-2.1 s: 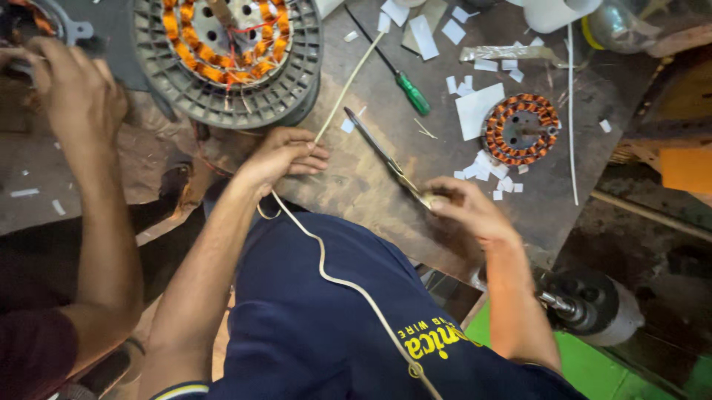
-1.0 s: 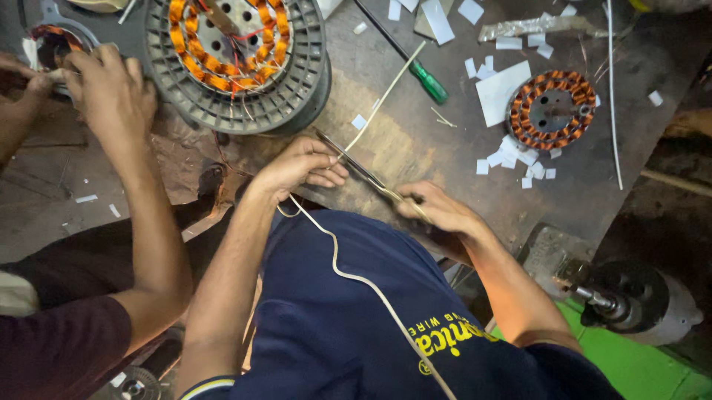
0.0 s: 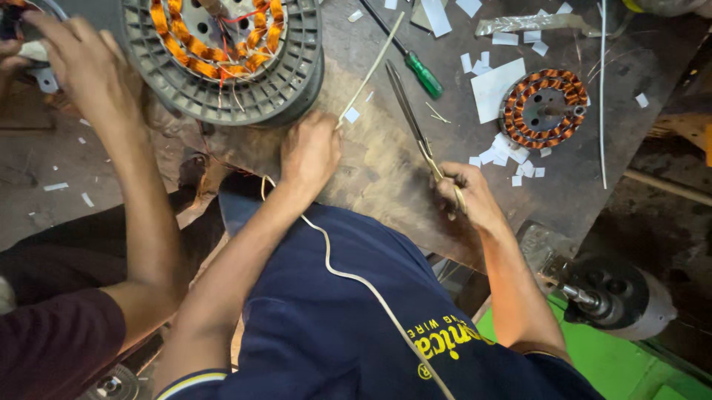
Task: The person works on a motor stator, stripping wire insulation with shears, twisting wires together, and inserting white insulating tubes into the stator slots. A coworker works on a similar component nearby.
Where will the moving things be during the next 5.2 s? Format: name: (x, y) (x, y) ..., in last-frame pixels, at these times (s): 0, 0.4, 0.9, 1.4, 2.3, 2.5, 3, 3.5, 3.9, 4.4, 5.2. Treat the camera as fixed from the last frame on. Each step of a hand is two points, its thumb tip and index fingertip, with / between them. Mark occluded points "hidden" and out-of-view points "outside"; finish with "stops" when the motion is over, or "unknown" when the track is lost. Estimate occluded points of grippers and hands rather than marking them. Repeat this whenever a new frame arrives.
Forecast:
brass-handled shears: (425, 150) (403, 171) (376, 157) (374, 164) (369, 163) (410, 161) (445, 157) (385, 151) (379, 152) (383, 162) (410, 137)
long cream insulating tube: (373, 69) (402, 89) (383, 70) (325, 86) (376, 76) (376, 76) (371, 72) (350, 86) (349, 89) (387, 104) (339, 68)
short cream insulating tube pieces: hidden hidden hidden hidden hidden hidden hidden (337, 138) (339, 138) (348, 149) (333, 116)
left hand: (336, 131)/(333, 126) (339, 138)/(341, 138) (337, 139)/(346, 138) (342, 150)/(348, 151) (339, 146)/(344, 149) (337, 132)/(337, 127) (338, 115)/(334, 110) (338, 131)/(346, 132) (338, 139)/(344, 137) (346, 153)/(352, 150) (332, 120)/(331, 114)
right hand: (437, 186)/(434, 190) (420, 205)/(428, 200) (379, 198)/(389, 182) (395, 204)/(395, 185) (385, 209)/(392, 201) (408, 193)/(414, 186) (454, 197)/(458, 188) (392, 193)/(404, 182) (393, 196)/(408, 189) (412, 198)/(409, 193) (421, 176)/(421, 173)

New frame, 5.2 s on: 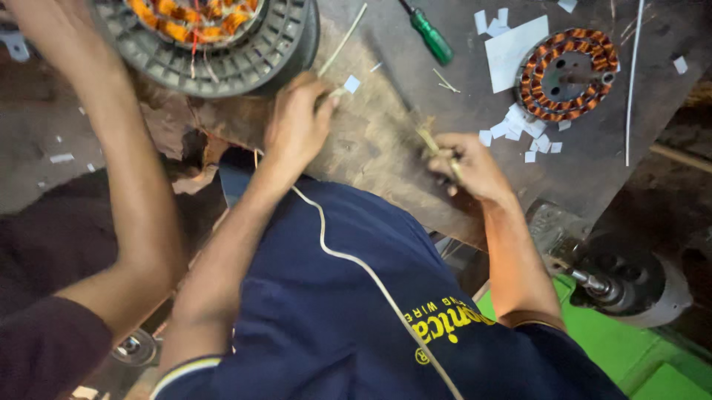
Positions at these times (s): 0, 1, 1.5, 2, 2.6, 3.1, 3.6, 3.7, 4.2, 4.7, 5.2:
brass-handled shears: (416, 122) (408, 120) (408, 123) (406, 138) (408, 128) (426, 88) (376, 35) stops
long cream insulating tube: (343, 42) (384, 44) (385, 45) (403, 84) (375, 49) hidden hidden hidden hidden hidden hidden
copper-wound stator on grey spool: (196, 11) (196, 11) (196, 11) (196, 11) (196, 11) (196, 11) (196, 11) (196, 11) (196, 11) (249, 5) (271, 83)
short cream insulating tube pieces: (335, 96) (350, 98) (356, 100) (366, 116) (367, 130) hidden hidden hidden (312, 235) (345, 61) (418, 108)
left hand: (334, 100)/(332, 93) (351, 101)/(357, 99) (359, 105)/(364, 99) (366, 124)/(372, 121) (360, 142)/(370, 128) (342, 360)/(363, 350) (306, 394)/(322, 396) (289, 394)/(301, 396) (304, 249)/(290, 207) (179, 69)/(155, 28) (219, 147)/(194, 109)
right hand: (426, 165)/(426, 162) (414, 172)/(427, 160) (415, 176)/(429, 164) (424, 192)/(429, 162) (412, 167)/(426, 160) (410, 146)/(424, 123) (358, 180)/(368, 161) (355, 190)/(363, 171) (309, 245)/(304, 231) (371, 51)/(354, 56) (436, 85)/(427, 81)

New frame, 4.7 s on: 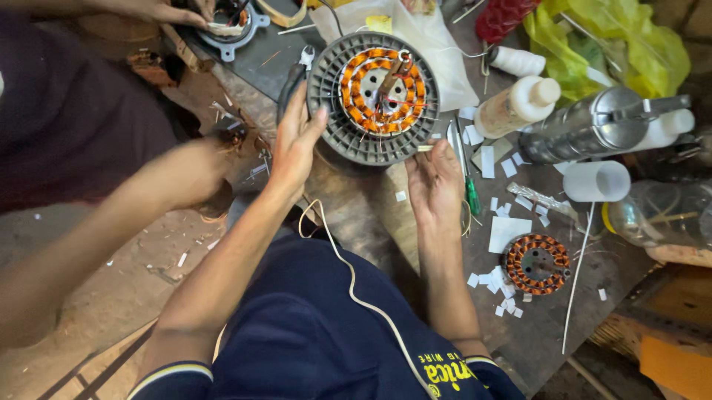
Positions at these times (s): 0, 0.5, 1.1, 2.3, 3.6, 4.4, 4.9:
copper-wound stator on grey spool: (379, 94) (379, 145) (372, 148) stops
short cream insulating tube pieces: (426, 148) (461, 183) hidden hidden (408, 140) (392, 155) (380, 141)
left hand: (322, 113)/(311, 83) (342, 170)/(340, 142) (373, 141)/(367, 135) (385, 169)/(384, 163) (388, 162)/(381, 158) (378, 172)/(379, 149) (352, 155)/(355, 149)
right hand: (446, 148)/(433, 147) (480, 183)/(474, 178) (440, 142)/(439, 131) (478, 127)/(478, 134) (413, 159)/(429, 148) (396, 167)/(418, 144) (424, 166)/(414, 152)

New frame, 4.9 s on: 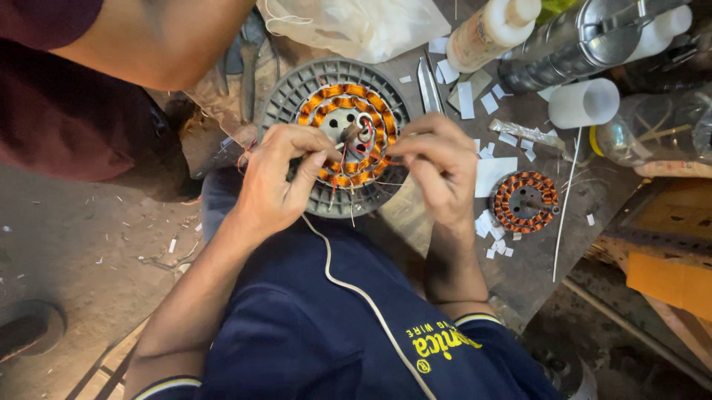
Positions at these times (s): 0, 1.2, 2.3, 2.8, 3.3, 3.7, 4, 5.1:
short cream insulating tube: hidden hidden (382, 147) (365, 146) (360, 157) (360, 157) (360, 157) hidden
left hand: (321, 153)/(323, 148) (353, 156)/(351, 149) (361, 160)/(357, 150) (354, 160)/(351, 148) (341, 197)/(332, 162) (334, 215)/(335, 190) (314, 153)/(307, 151) (361, 170)/(360, 155)
right hand: (403, 161)/(391, 146) (433, 172)/(403, 163) (390, 146)/(397, 137) (366, 149)/(384, 135) (370, 179)/(388, 177) (402, 181)/(399, 158) (390, 169)/(390, 158) (366, 167)/(374, 160)

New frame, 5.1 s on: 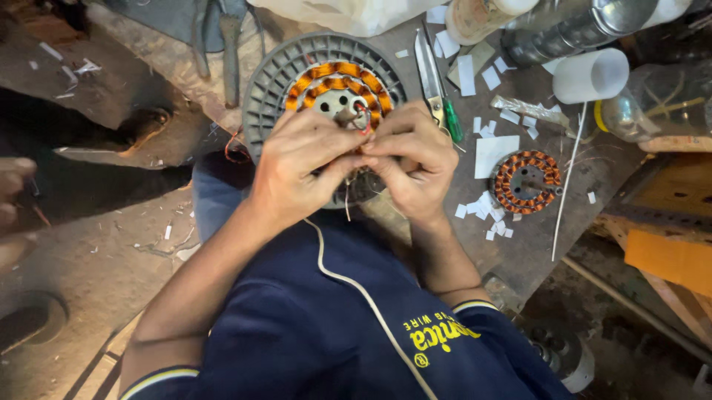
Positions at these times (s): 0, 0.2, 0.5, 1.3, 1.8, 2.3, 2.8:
short cream insulating tube: hidden hidden hidden (451, 131) (425, 129) (429, 128) (431, 130)
left hand: (357, 161)/(357, 144) (351, 154)/(353, 147) (357, 144)/(357, 140) (360, 145)/(359, 136) (367, 146)/(362, 141) stops
right hand: (363, 157)/(373, 149) (369, 154)/(380, 145) (523, 130)/(525, 135) (445, 143)/(472, 124) (422, 136)/(444, 119) (423, 130)/(449, 118) (428, 131)/(454, 110)

